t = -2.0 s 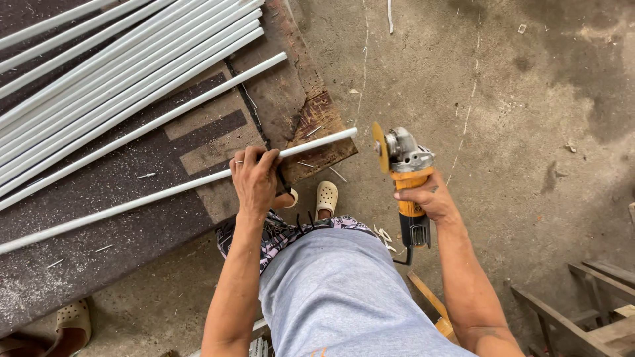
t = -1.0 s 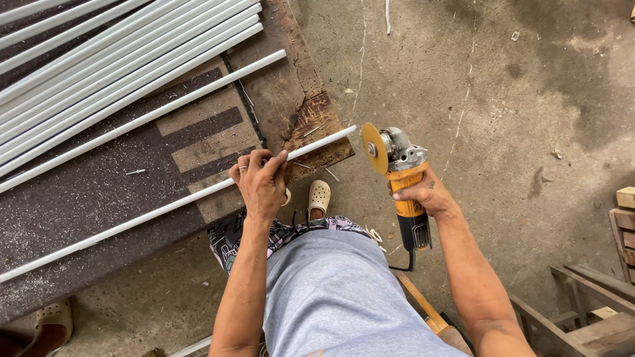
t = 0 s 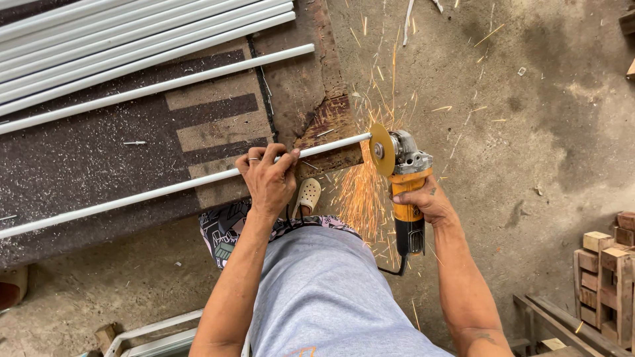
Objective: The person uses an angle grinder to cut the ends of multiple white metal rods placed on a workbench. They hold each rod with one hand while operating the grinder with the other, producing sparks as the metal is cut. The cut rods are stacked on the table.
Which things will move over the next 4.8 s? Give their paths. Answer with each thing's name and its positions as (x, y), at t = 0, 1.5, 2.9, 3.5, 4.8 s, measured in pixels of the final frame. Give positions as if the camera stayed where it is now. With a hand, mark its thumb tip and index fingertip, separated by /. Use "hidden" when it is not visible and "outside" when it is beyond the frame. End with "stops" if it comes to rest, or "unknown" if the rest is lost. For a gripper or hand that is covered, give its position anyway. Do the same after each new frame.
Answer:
orange angle grinder: (409, 184) (420, 159) (426, 158) (423, 156) (426, 151)
right hand: (397, 199)/(401, 169) (418, 187)/(434, 153) (425, 181)/(439, 152) (424, 180)/(437, 147) (428, 175)/(443, 144)

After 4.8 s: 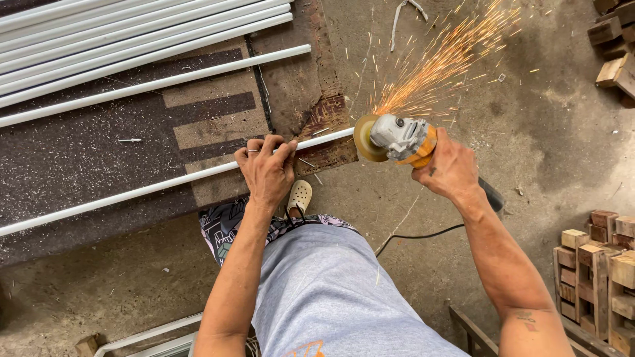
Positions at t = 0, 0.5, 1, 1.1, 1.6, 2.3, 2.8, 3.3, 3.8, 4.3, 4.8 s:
orange angle grinder: (420, 147) (431, 133) (422, 151) (420, 149) (428, 131) (422, 146) (426, 124) (424, 152) (431, 136) (422, 162) (414, 159)
white metal rod: (172, 182) (176, 180) (177, 179) (177, 178) (176, 177) (176, 175) (173, 174) (174, 173) (168, 173) (170, 169) (165, 169)
right hand: (422, 170)/(436, 139) (429, 163)/(445, 131) (422, 175)/(436, 143) (419, 173)/(434, 141) (429, 161)/(443, 129) (424, 170)/(438, 141) (430, 153)/(446, 125) (420, 179)/(438, 149) (427, 165)/(446, 134) (410, 187)/(434, 155) (406, 185)/(428, 154)

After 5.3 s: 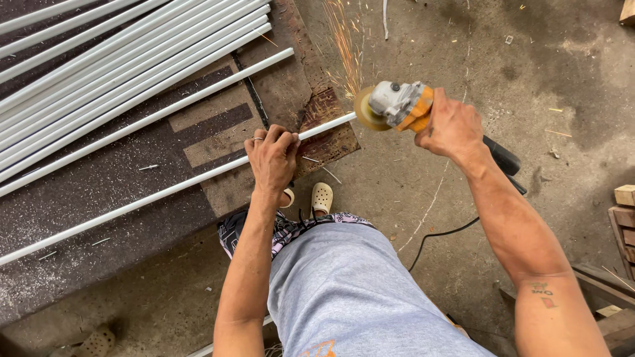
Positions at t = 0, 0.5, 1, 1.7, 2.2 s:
orange angle grinder: (418, 110) (423, 126) (420, 106) (418, 127) (414, 116)
white metal rod: (178, 188) (183, 184) (181, 184) (185, 193) (192, 188)
left hand: (300, 139)/(294, 143) (301, 139)/(296, 139) (301, 138)/(295, 138) (297, 137)/(296, 134) (295, 136)/(293, 126)
right hand: (428, 137)/(440, 105) (428, 153)/(441, 122) (432, 131)/(442, 98) (415, 154)/(431, 121) (408, 140)/(424, 96)

